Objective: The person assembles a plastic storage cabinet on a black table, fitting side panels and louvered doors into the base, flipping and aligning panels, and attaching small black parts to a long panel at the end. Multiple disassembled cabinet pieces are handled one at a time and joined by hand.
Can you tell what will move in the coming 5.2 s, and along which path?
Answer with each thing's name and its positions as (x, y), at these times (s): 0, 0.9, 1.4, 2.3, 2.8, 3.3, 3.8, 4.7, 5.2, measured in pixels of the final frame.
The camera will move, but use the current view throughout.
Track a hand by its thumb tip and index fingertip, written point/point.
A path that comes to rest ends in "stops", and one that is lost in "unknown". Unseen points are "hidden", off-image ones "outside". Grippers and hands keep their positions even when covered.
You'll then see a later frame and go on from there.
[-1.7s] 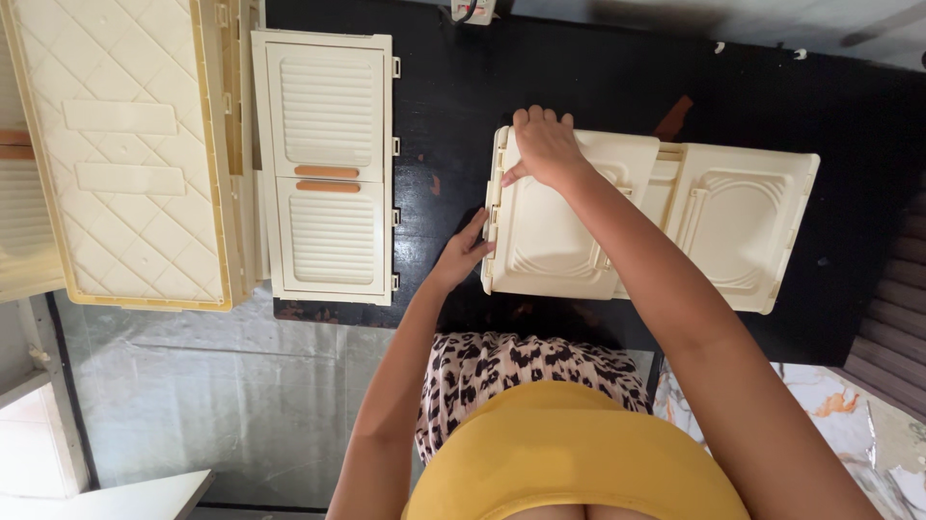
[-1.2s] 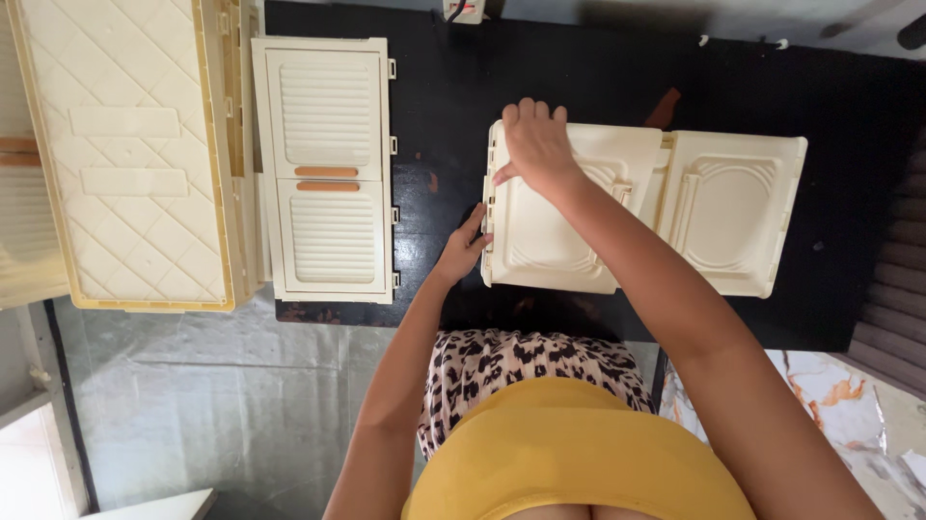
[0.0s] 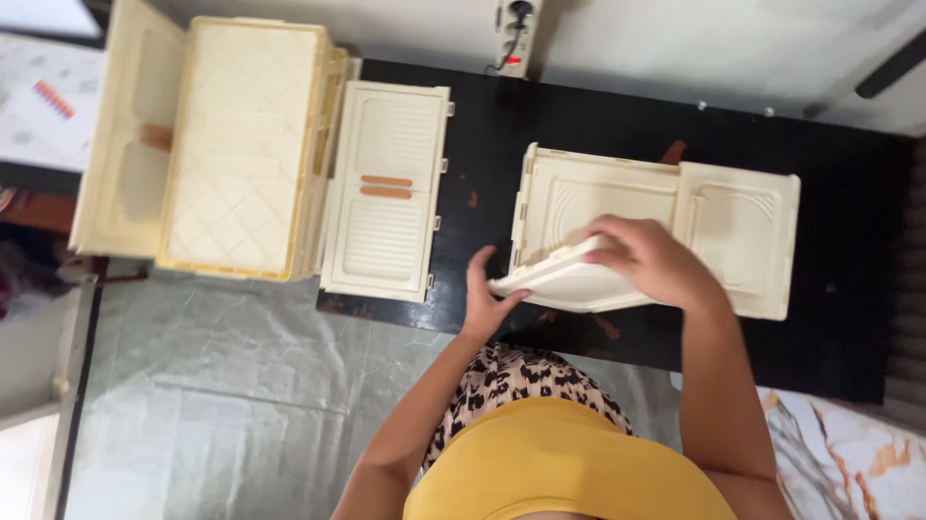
small cream side panel with handle: (576, 277) (437, 307) (318, 271) (229, 217) stops
left hand: (527, 289)/(490, 247) (367, 358)/(377, 343) (256, 318)/(252, 305) (207, 246)/(182, 227) (212, 253)/(195, 234) (285, 236)/(282, 215) (438, 280)/(447, 264) (585, 321)/(594, 309) (639, 265)/(650, 251)
right hand: (589, 259)/(592, 240) (533, 268)/(519, 255) (413, 275)/(411, 260) (302, 236)/(310, 221) (306, 242)/(327, 210) (390, 251)/(403, 229) (539, 312)/(544, 296) (707, 350)/(708, 335) (753, 294)/(752, 283)

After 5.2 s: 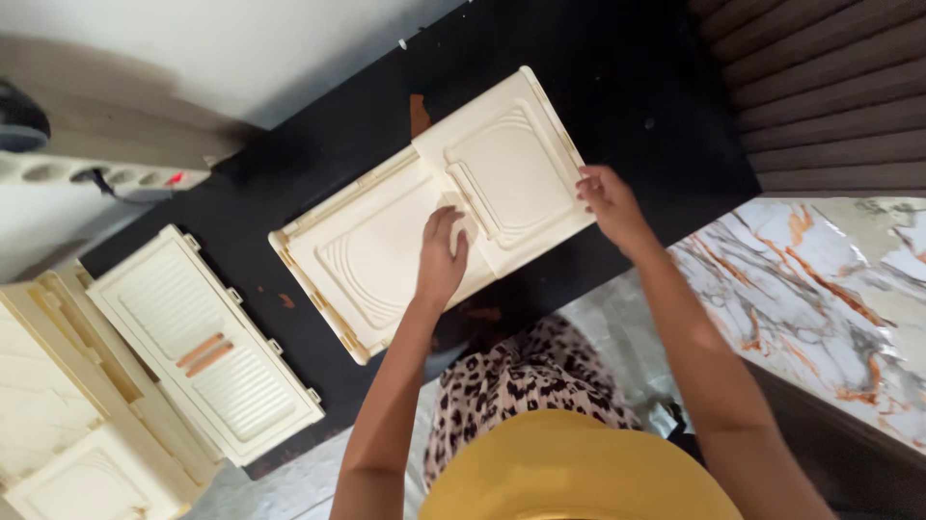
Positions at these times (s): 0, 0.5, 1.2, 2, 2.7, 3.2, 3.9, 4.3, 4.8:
small cream side panel with handle: (505, 170) (509, 179) (503, 182) (501, 183) (502, 184) (495, 186) (496, 186) (495, 180) (499, 202)
left hand: (464, 236)/(463, 217) (494, 147)/(489, 117) (539, 141)/(500, 99) (544, 138)/(498, 92) (557, 157)/(500, 80) (554, 155)/(497, 90) (562, 151)/(497, 81) (576, 151)/(511, 73) (522, 160)/(464, 111)
right hand: (578, 182)/(574, 168) (544, 126)/(542, 108) (530, 136)/(526, 105) (536, 140)/(529, 118) (562, 187)/(553, 159) (560, 185)/(554, 160) (564, 180)/(560, 153) (558, 196)/(566, 177) (557, 223)/(563, 211)

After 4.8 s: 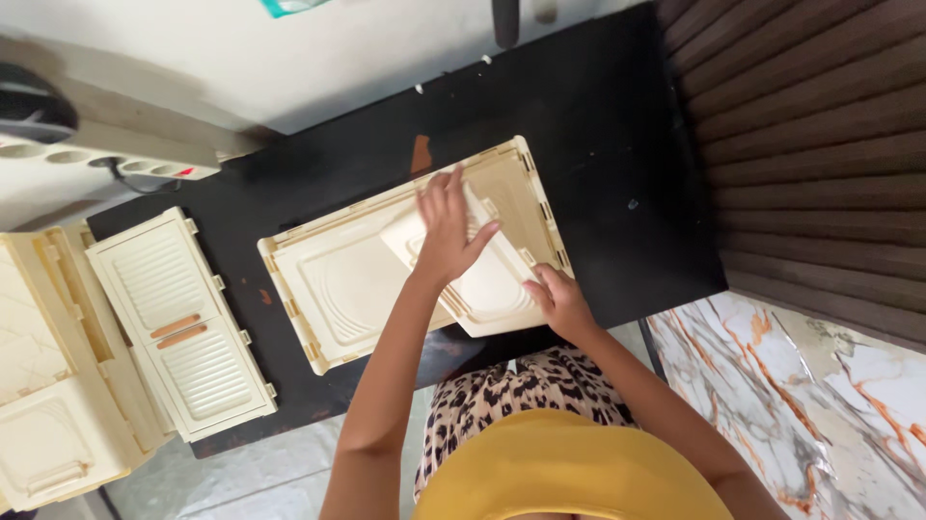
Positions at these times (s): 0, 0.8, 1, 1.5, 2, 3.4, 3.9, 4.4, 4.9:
small cream side panel with handle: (470, 257) (412, 253) (399, 254) (360, 357) (328, 460) (106, 481) (13, 482) outside outside
left hand: (500, 222)/(456, 168) (386, 323)/(403, 290) (412, 321)/(411, 298) (356, 412)/(341, 385) (305, 500)/(287, 467) (123, 514)/(100, 506) outside outside outside
right hand: (526, 283)/(534, 272) (483, 278)/(474, 262) (471, 286)/(465, 269) (487, 300)/(449, 296) (377, 339)/(363, 331) (191, 397)/(195, 384) (55, 396)/(76, 350) outside (136, 388)/(160, 376)

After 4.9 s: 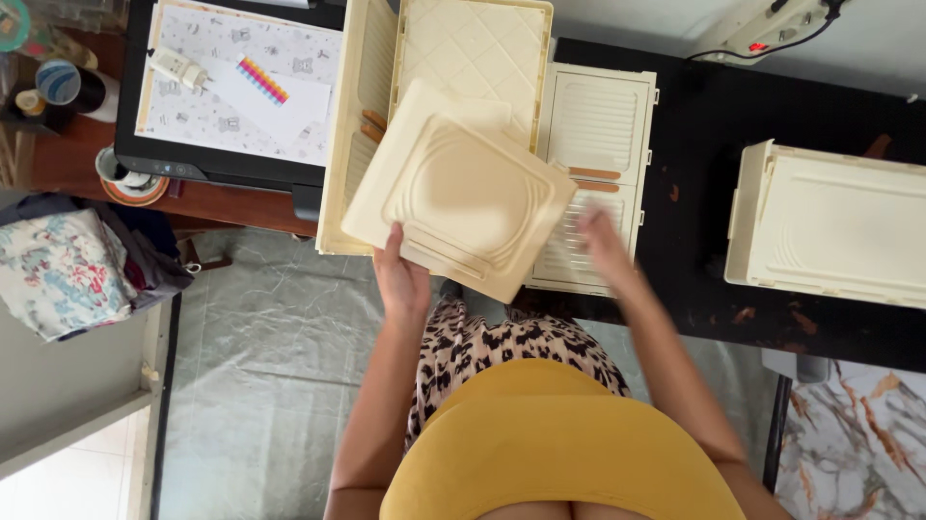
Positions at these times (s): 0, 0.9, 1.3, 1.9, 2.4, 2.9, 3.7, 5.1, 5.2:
small cream side panel with handle: (460, 195) (457, 226) (458, 210) (456, 212) (458, 223) stops
long cream embossed panel: (857, 228) (857, 228) (857, 228) (857, 228) (857, 228) (857, 228) (857, 228) (838, 234) (832, 230)
left hand: (395, 229)/(390, 207) (407, 261)/(414, 259) (407, 251)/(414, 250) (397, 259)/(374, 255) (445, 245)/(433, 216) (537, 268)/(537, 239) (689, 321)/(683, 294) (721, 272)/(720, 259) (725, 270)/(724, 256)
right hand: (583, 208)/(576, 211) (515, 254)/(528, 212) (518, 233)/(532, 192) (517, 238)/(532, 203) (569, 275)/(582, 254) (667, 351)/(675, 334) (776, 413)/(773, 394) (798, 180)/(807, 145) (789, 178)/(795, 150)

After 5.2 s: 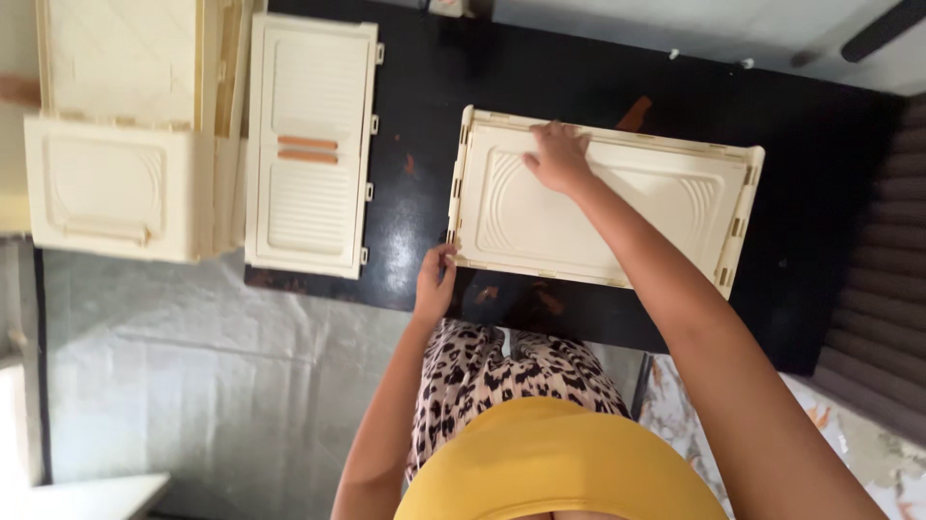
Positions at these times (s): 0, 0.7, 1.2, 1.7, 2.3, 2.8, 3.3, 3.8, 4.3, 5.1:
long cream embossed panel: (603, 205) (618, 213) (613, 203) (605, 202) (604, 197) (603, 196) (604, 198) (605, 200) (610, 207) (581, 205)
left hand: (453, 251)/(453, 236) (456, 250)/(454, 219) (458, 249)/(453, 219) (474, 248)/(448, 228) (473, 252)/(449, 229) (515, 261)/(444, 250) (542, 262)/(512, 252) (539, 264)/(508, 248) (467, 262)/(455, 237) (460, 246)/(435, 230)
right hand: (512, 151)/(525, 118) (510, 194)/(503, 150) (477, 243)/(459, 215) (465, 237)/(455, 222) (475, 266)/(460, 228) (478, 265)/(466, 228) (480, 265)/(466, 230) (481, 268)/(469, 230) (468, 251)/(459, 223) (625, 315)/(639, 288)

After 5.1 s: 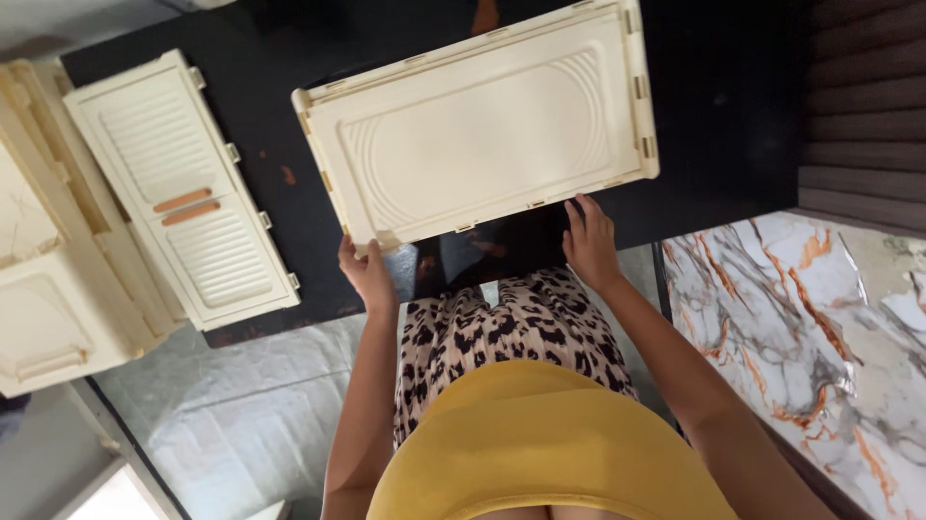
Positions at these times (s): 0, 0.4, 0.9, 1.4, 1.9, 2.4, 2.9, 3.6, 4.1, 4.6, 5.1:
long cream embossed panel: (475, 133) (468, 135) (466, 135) (466, 133) (475, 139) (450, 104) (387, 77) (266, 229) (164, 282) (66, 243) outside
left hand: (370, 231)/(342, 225) (354, 221)/(359, 221) (350, 229)/(353, 228) (340, 229)/(340, 233) (356, 232)/(355, 234) (342, 271)/(346, 262) (378, 305)/(376, 286) (334, 379)/(326, 357) (240, 428)/(224, 417) (189, 395)/(173, 389) (101, 399)/(82, 393)
right hand: (564, 226)/(564, 194) (565, 224)/(568, 182) (564, 224)/(566, 183) (565, 224)/(566, 181) (574, 213)/(570, 182) (569, 208)/(549, 190) (498, 173)/(460, 141) (341, 273)/(317, 236) (247, 291)/(229, 250) (138, 237)/(128, 207) (53, 266)/(56, 218)

